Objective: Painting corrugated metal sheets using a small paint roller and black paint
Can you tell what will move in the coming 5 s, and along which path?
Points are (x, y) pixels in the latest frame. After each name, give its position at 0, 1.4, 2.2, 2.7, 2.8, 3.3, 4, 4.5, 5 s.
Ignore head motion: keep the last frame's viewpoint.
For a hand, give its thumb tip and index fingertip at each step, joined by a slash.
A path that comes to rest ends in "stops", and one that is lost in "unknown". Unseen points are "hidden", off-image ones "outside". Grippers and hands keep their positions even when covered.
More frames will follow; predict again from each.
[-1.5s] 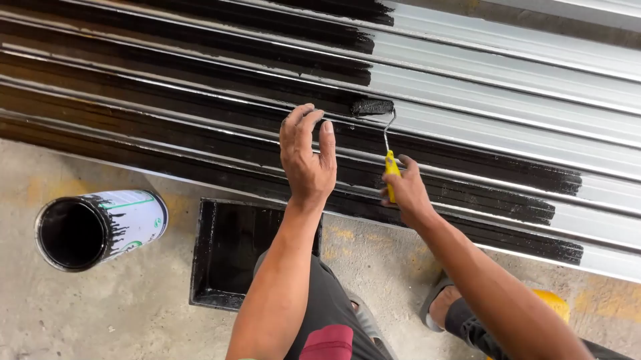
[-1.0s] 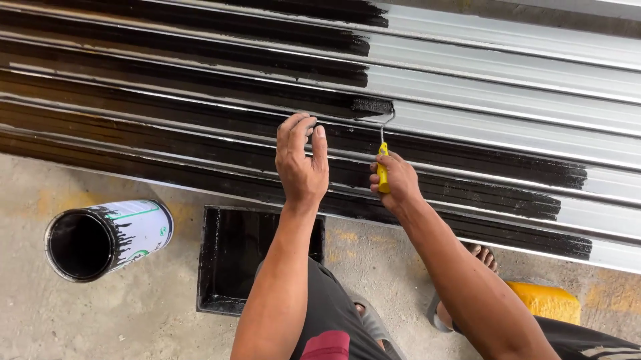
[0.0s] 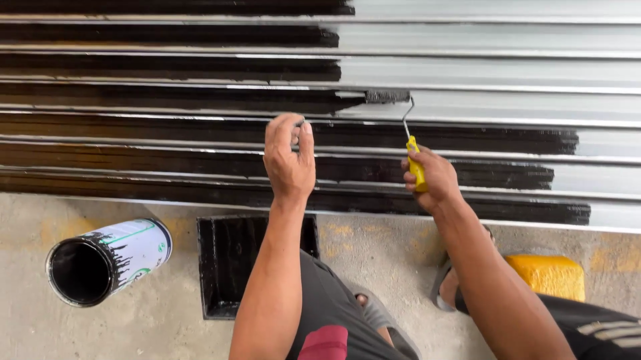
small paint roller with yellow handle: (412, 142) (477, 157) (478, 147) (491, 151) (496, 149) (515, 154) (551, 155) (582, 155) (600, 158)
left hand: (304, 125)/(302, 120) (387, 129)/(377, 114) (406, 118)/(384, 115) stops
right hand: (410, 151)/(412, 145) (482, 170)/(470, 165) (481, 160)/(470, 156) (496, 163)/(485, 158) (501, 163)/(490, 158) (521, 168)/(508, 162) (559, 171)/(548, 166) (587, 172)/(577, 166) (607, 175)/(592, 169)

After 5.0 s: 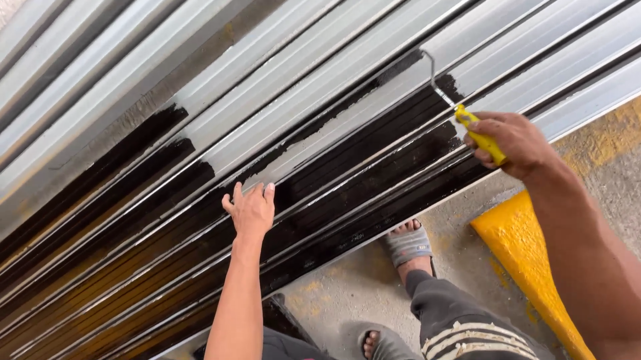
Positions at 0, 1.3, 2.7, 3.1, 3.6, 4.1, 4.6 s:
small paint roller with yellow handle: (460, 111) (397, 140) (178, 189) (166, 191) (172, 162) (184, 155) (201, 156)
left hand: (270, 185)/(261, 188) (259, 226)/(247, 215) (196, 285)/(197, 273) outside outside (170, 338)/(176, 325) (174, 342)/(180, 327)
right hand: (473, 128)/(465, 122) (426, 171)/(410, 149) (168, 205)/(186, 191) (164, 204)/(175, 197) (162, 180)/(181, 173) (174, 173)/(196, 163) (195, 174)/(213, 163)

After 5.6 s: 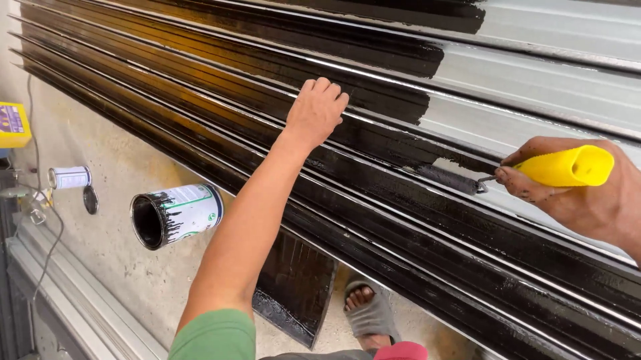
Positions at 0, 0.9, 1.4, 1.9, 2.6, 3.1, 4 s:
small paint roller with yellow handle: (523, 169) (517, 154) (554, 170) (619, 193) outside outside outside
left hand: (340, 118)/(337, 105) (341, 105)/(348, 99) (328, 103)/(341, 107) (341, 115)/(337, 117) (341, 109)/(335, 117) (341, 116)/(334, 119) (332, 119)/(324, 117)
right hand: (499, 171)/(509, 182) (491, 165)/(507, 173) (541, 186)/(545, 186) (626, 209)/(611, 206) outside outside outside

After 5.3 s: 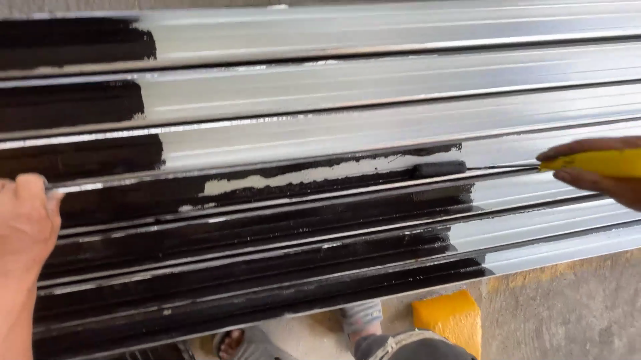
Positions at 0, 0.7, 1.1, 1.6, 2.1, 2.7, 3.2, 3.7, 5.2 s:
small paint roller with yellow handle: (547, 164) (523, 218) (510, 212) (497, 210) (459, 222) (406, 238) (364, 233) (340, 250) (253, 260)
left hand: (56, 188)/(36, 198) (51, 176)/(37, 202) (45, 173)/(38, 200) (48, 172)/(43, 195) (36, 181)/(43, 199) (26, 196)/(45, 192) (35, 185)/(51, 179) (31, 183)/(49, 175) (31, 176)/(46, 175)
right hand: (557, 174)/(541, 158) (544, 242)/(517, 208) (518, 229)/(508, 195) (509, 226)/(498, 203) (461, 237)/(459, 212) (407, 254)/(408, 222) (364, 247)/(363, 215) (341, 272)/(347, 241) (279, 303)/(252, 269)

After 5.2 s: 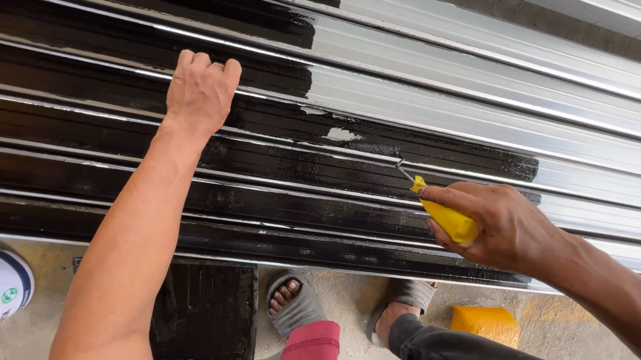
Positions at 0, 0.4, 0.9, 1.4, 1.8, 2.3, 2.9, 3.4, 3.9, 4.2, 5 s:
small paint roller with yellow handle: (420, 186) (391, 171) (355, 165) (320, 156) (315, 160) (333, 160) (374, 152) (345, 116) (332, 123) (340, 117) (363, 129)
left hand: (206, 83)/(221, 86) (211, 81)/(226, 84) (209, 80)/(224, 86) (205, 76)/(222, 90) (203, 80)/(222, 93) (207, 81)/(223, 88) (201, 87)/(221, 88) (196, 84)/(217, 85) (196, 71)/(212, 86) (191, 83)/(216, 85) (213, 64)/(214, 81)
right hand: (431, 230)/(420, 192) (400, 209)/(389, 174) (367, 212)/(353, 177) (331, 200)/(319, 166) (330, 190)/(317, 160) (353, 198)/(333, 162) (403, 197)/(380, 156) (362, 156)/(346, 121) (359, 166)/(332, 125) (366, 155)/(340, 117) (381, 167)/(367, 131)

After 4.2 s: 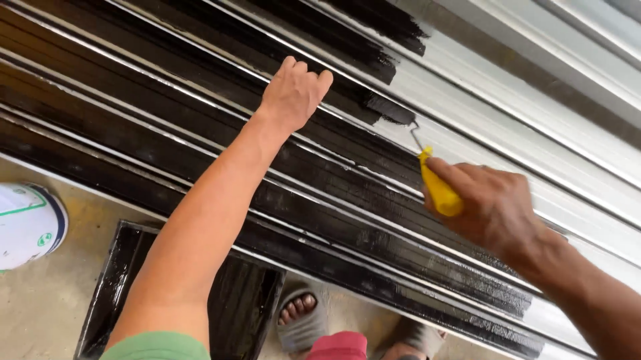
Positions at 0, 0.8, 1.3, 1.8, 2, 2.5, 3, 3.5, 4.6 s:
small paint roller with yellow handle: (426, 155) (443, 170) (460, 179) (451, 199) (463, 200) (477, 205) (476, 207) (507, 223) (547, 241)
left hand: (288, 90)/(310, 97) (311, 78)/(310, 94) (295, 81)/(308, 88) (306, 107)/(304, 90) (304, 107)/(301, 93) (302, 101)/(304, 83) (305, 104)/(305, 86) (303, 100)/(304, 82) (300, 102)/(299, 83)
right hand: (440, 194)/(427, 155) (450, 209)/(447, 173) (466, 214)/(466, 182) (443, 269)/(441, 207) (473, 222)/(467, 202) (475, 216)/(462, 217) (472, 216)/(466, 224) (511, 233)/(492, 233) (549, 253)/(530, 243)

